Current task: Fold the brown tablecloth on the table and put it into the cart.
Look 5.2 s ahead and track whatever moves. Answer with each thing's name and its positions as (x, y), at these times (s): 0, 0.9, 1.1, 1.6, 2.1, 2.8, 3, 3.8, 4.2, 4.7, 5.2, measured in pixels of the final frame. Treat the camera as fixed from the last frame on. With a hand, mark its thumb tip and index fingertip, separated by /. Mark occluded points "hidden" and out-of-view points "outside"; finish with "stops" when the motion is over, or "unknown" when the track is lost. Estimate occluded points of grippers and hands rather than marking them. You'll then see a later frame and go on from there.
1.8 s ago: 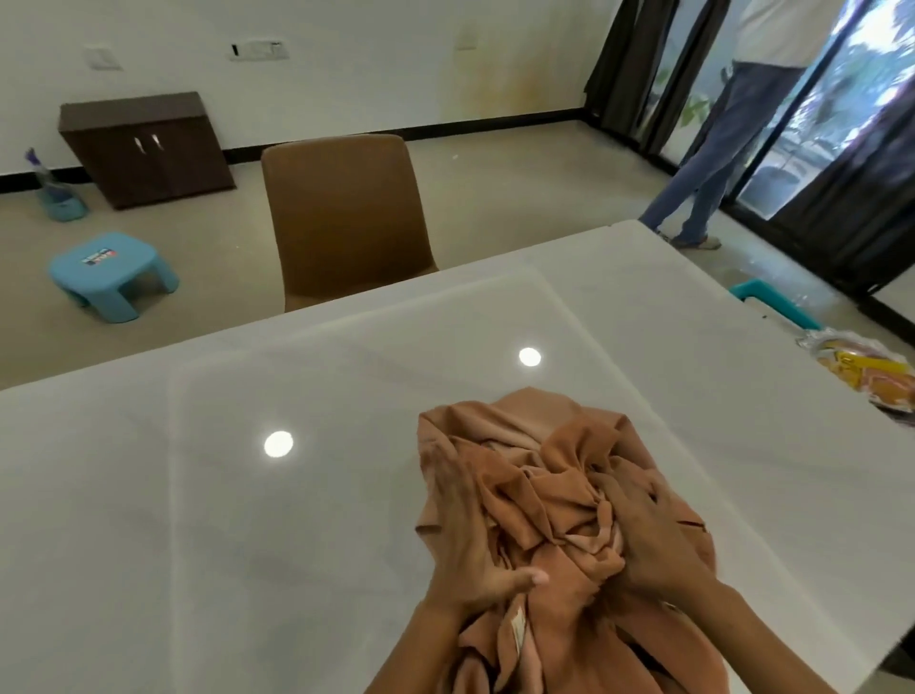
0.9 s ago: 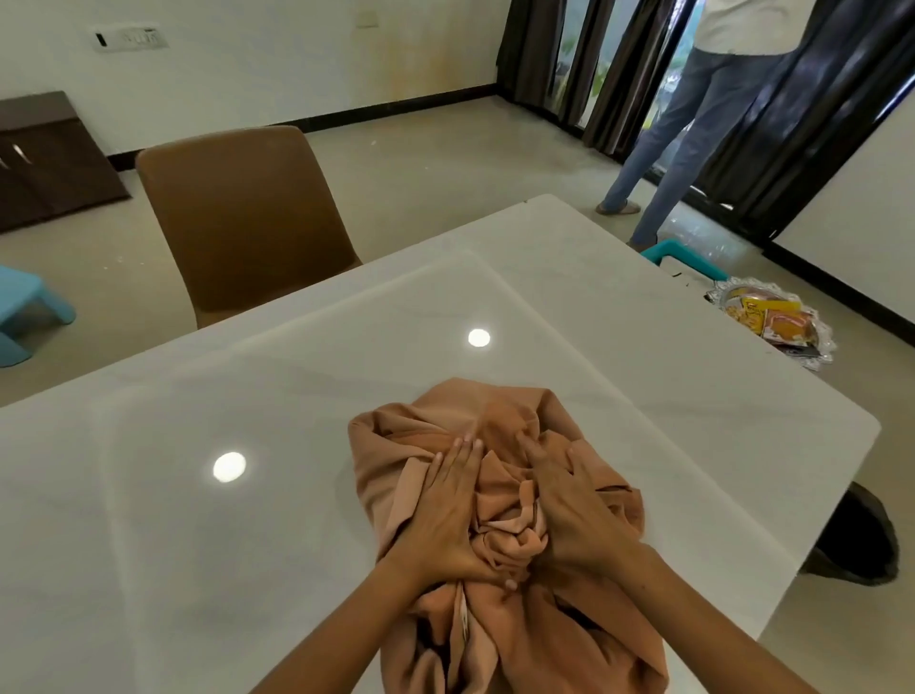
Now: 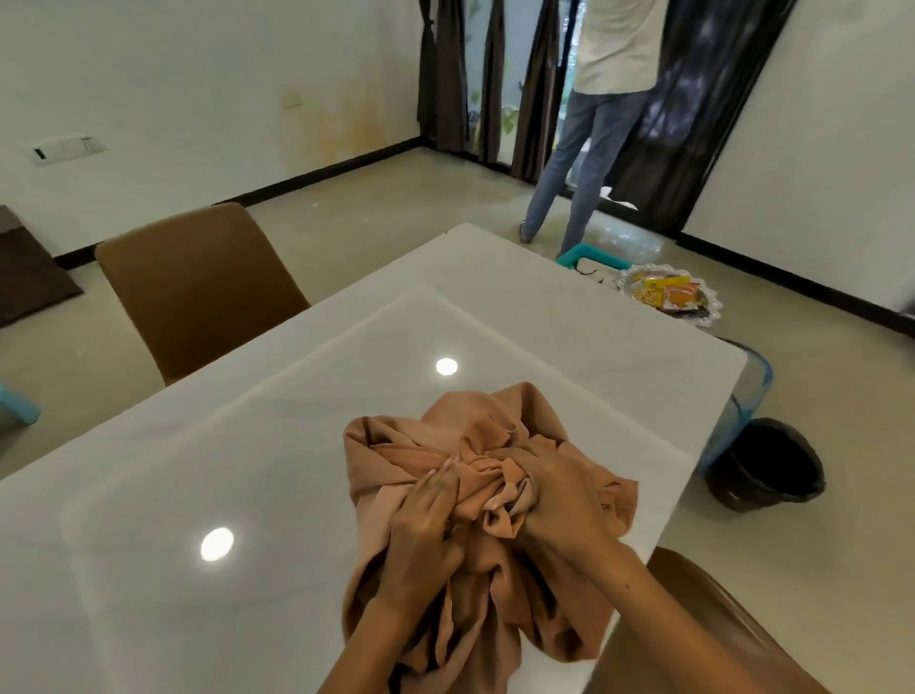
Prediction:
peach-brown tablecloth: (489, 515) outside outside outside outside (795, 358) (805, 369) (742, 387) (732, 396) (711, 390) (679, 415)
left hand: (462, 512)/(462, 464) outside outside outside outside (827, 300)/(821, 280) (819, 309)/(813, 289) (745, 337)/(713, 335) (731, 352)/(700, 360) (720, 362)/(690, 366) (714, 377)/(695, 385)
right hand: (482, 491)/(479, 457) outside outside outside outside (854, 286)/(845, 274) (846, 293)/(833, 284) (775, 331)/(766, 320) (758, 344)/(748, 328) (736, 360)/(720, 336) (755, 385)/(743, 370)

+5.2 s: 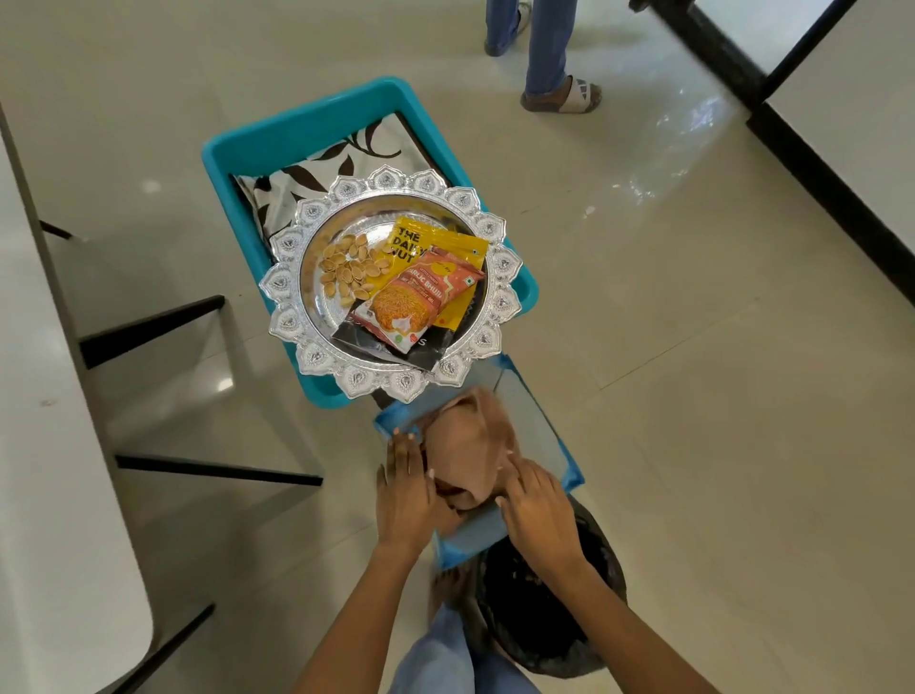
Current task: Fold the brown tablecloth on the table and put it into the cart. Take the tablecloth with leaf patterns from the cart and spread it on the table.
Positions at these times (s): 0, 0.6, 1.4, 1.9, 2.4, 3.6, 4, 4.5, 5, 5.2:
leaf-patterned tablecloth: (332, 169) (332, 169) (332, 169) (332, 169) (345, 184) (296, 167) (220, 90) outside outside outside
left hand: (429, 475)/(418, 461) (423, 633)/(410, 503) outside (124, 51)/(131, 33) (251, 182)/(230, 150) (227, 101)/(228, 60) outside outside outside outside
right hand: (506, 515)/(504, 477) (530, 470)/(515, 444) outside (209, 48)/(216, 56) (279, 175)/(261, 152) (265, 99)/(240, 77) (227, 11)/outside outside outside outside

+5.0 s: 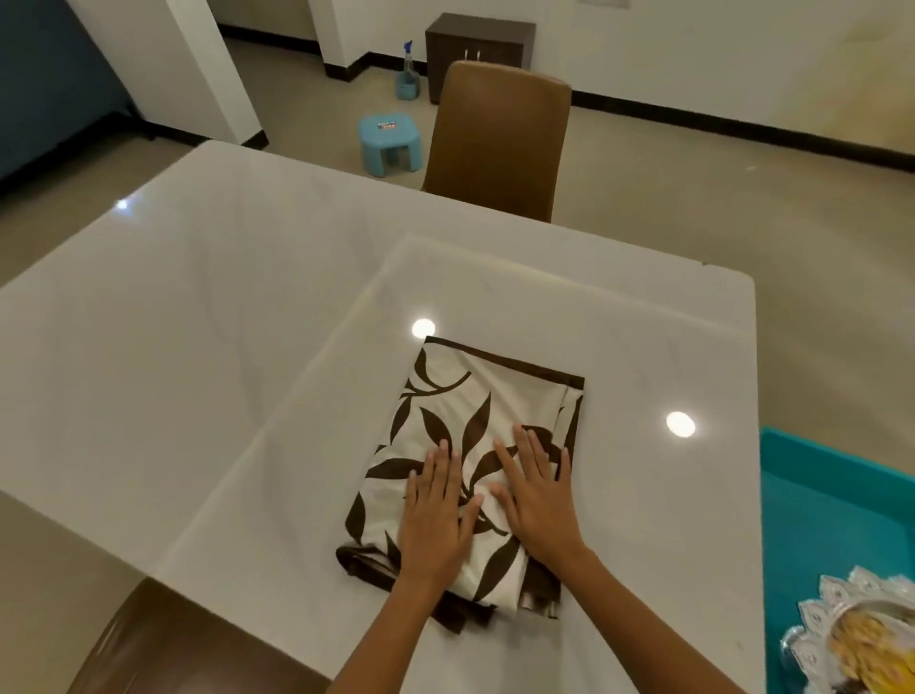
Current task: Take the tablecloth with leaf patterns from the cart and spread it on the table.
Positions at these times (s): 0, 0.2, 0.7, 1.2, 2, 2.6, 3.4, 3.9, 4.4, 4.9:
leaf-patterned tablecloth: (469, 472) (464, 469) (463, 466) (453, 478) (425, 459) (423, 455) (401, 390) (412, 429) (428, 423) (421, 420)
left hand: (476, 489)/(454, 456) (507, 513)/(472, 454) (523, 505)/(516, 468) (320, 389)/(347, 399) (375, 429)/(357, 403) (295, 434)/(269, 410) (326, 428)/(299, 400) (336, 450)/(326, 421) (412, 466)/(394, 428) (382, 427)/(360, 394)
right hand: (497, 476)/(502, 438) (519, 477)/(537, 436) (564, 480)/(567, 446) (517, 453)/(532, 410) (504, 462)/(511, 429) (352, 498)/(393, 400) (380, 390)/(380, 367) (432, 484)/(451, 456) (509, 427)/(530, 398) (471, 445)/(482, 410)

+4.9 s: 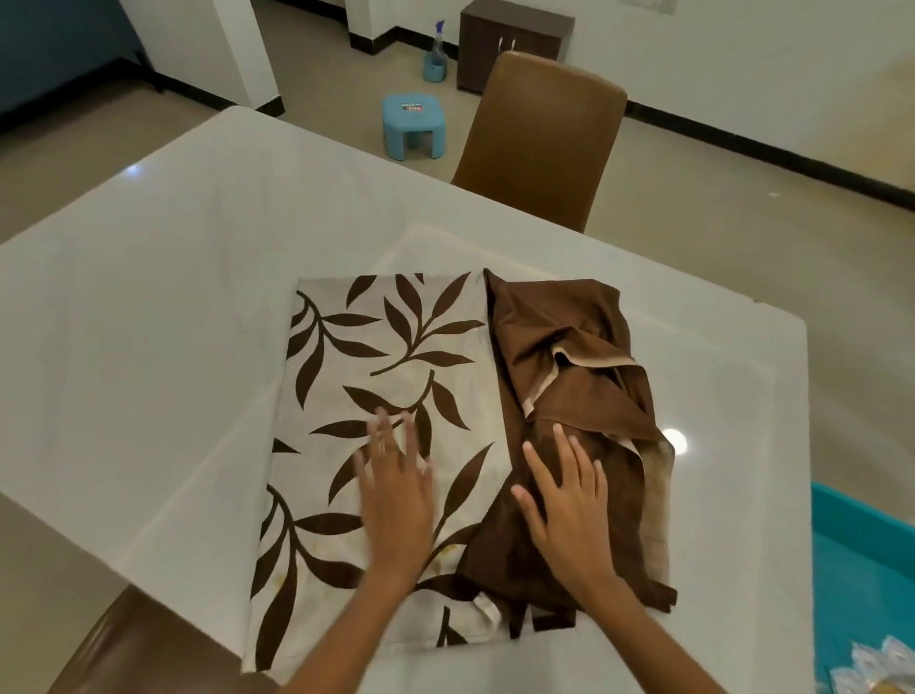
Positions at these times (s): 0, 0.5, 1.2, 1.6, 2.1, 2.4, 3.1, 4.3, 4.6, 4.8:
leaf-patterned tablecloth: (465, 451) (472, 456) (476, 455) (498, 465) (481, 441) (408, 392) (374, 401) (364, 337) (367, 358) (372, 362)
left hand: (424, 456)/(400, 416) (416, 464)/(422, 426) (553, 486)/(509, 453) (555, 399)/(495, 389) (373, 332)/(377, 350) (133, 151)/(58, 73) (290, 345)/(274, 315) (352, 265)/(337, 236) (424, 408)/(412, 381) (427, 410)/(414, 376)
right hand: (519, 485)/(530, 445) (517, 538)/(536, 500) (594, 436)/(590, 416) (549, 431)/(543, 396) (551, 459)/(550, 426) (487, 443)/(501, 406) (491, 450)/(509, 412) (439, 407)/(459, 374) (462, 411)/(471, 382) (498, 453)/(512, 416)

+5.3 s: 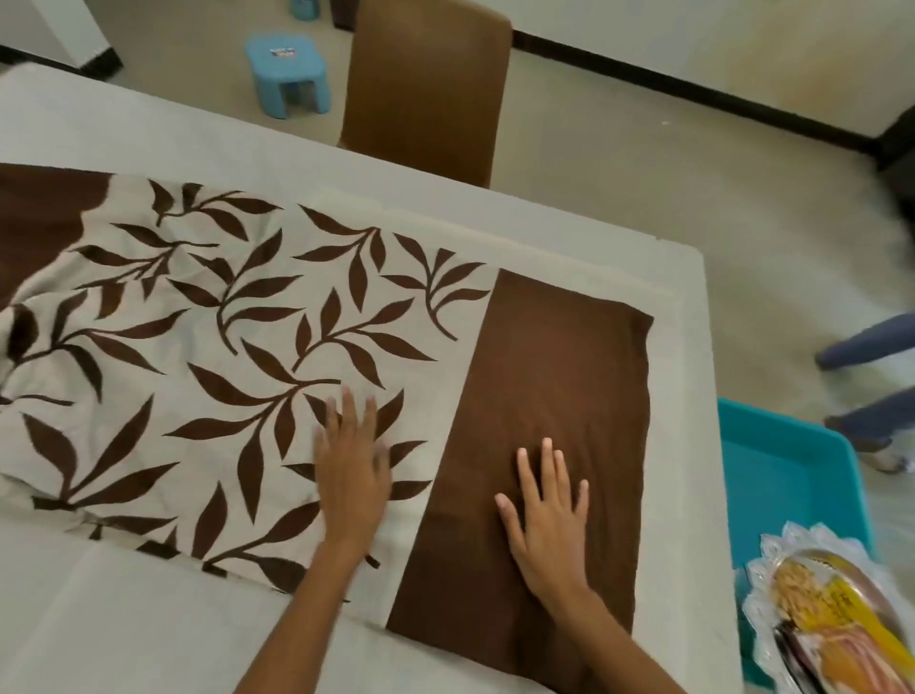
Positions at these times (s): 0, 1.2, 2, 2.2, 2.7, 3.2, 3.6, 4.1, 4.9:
leaf-patterned tablecloth: (286, 386) (294, 404) (284, 437) (280, 444) (274, 454) (279, 448) (286, 431) (308, 400) (292, 405)
left hand: (379, 440)/(362, 398) (515, 619)/(509, 540) (494, 557)/(503, 553) (491, 532)/(502, 550) (460, 486)/(465, 498) (473, 549)/(480, 540) (455, 505)/(461, 496) (467, 370)/(449, 316) (321, 418)/(278, 397)
right hand: (503, 489)/(523, 453) (524, 569)/(524, 520) (578, 574)/(564, 572) (590, 546)/(571, 541) (617, 520)/(608, 511) (608, 545)/(592, 534) (568, 504)/(562, 507) (637, 271)/(665, 262) (392, 396)/(383, 361)

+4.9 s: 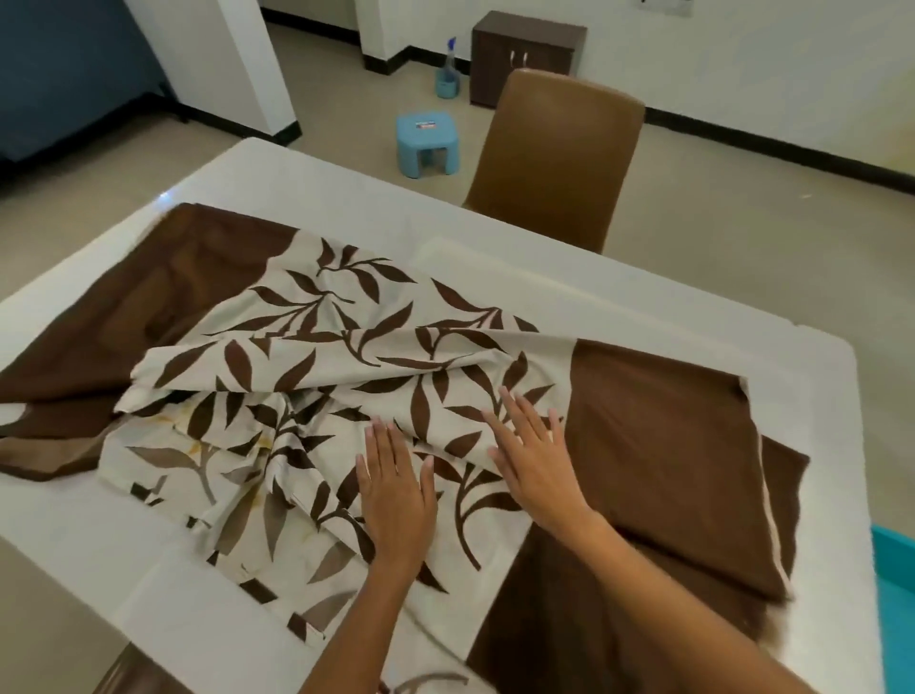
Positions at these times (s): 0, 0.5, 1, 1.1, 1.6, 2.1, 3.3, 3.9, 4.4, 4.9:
leaf-patterned tablecloth: (400, 436) (376, 399) (349, 367) (349, 368) (348, 349) (373, 367) (398, 415) (379, 421) (396, 433) (371, 406)
left hand: (424, 454)/(389, 426) (409, 437)/(374, 410) (343, 350)/(309, 336) (344, 345)/(316, 336) (340, 344)/(308, 328) (374, 381)/(352, 357) (389, 520)/(344, 490) (373, 457)/(365, 410) (425, 406)/(408, 427) (412, 456)/(396, 414)
right hand: (492, 445)/(487, 409) (445, 315)/(445, 289) (369, 284)/(373, 264) (366, 286)/(372, 263) (380, 297)/(386, 274) (406, 377)/(412, 348) (436, 469)/(436, 423) (410, 493)/(393, 464) (491, 500)/(552, 434) (487, 394)/(523, 362)

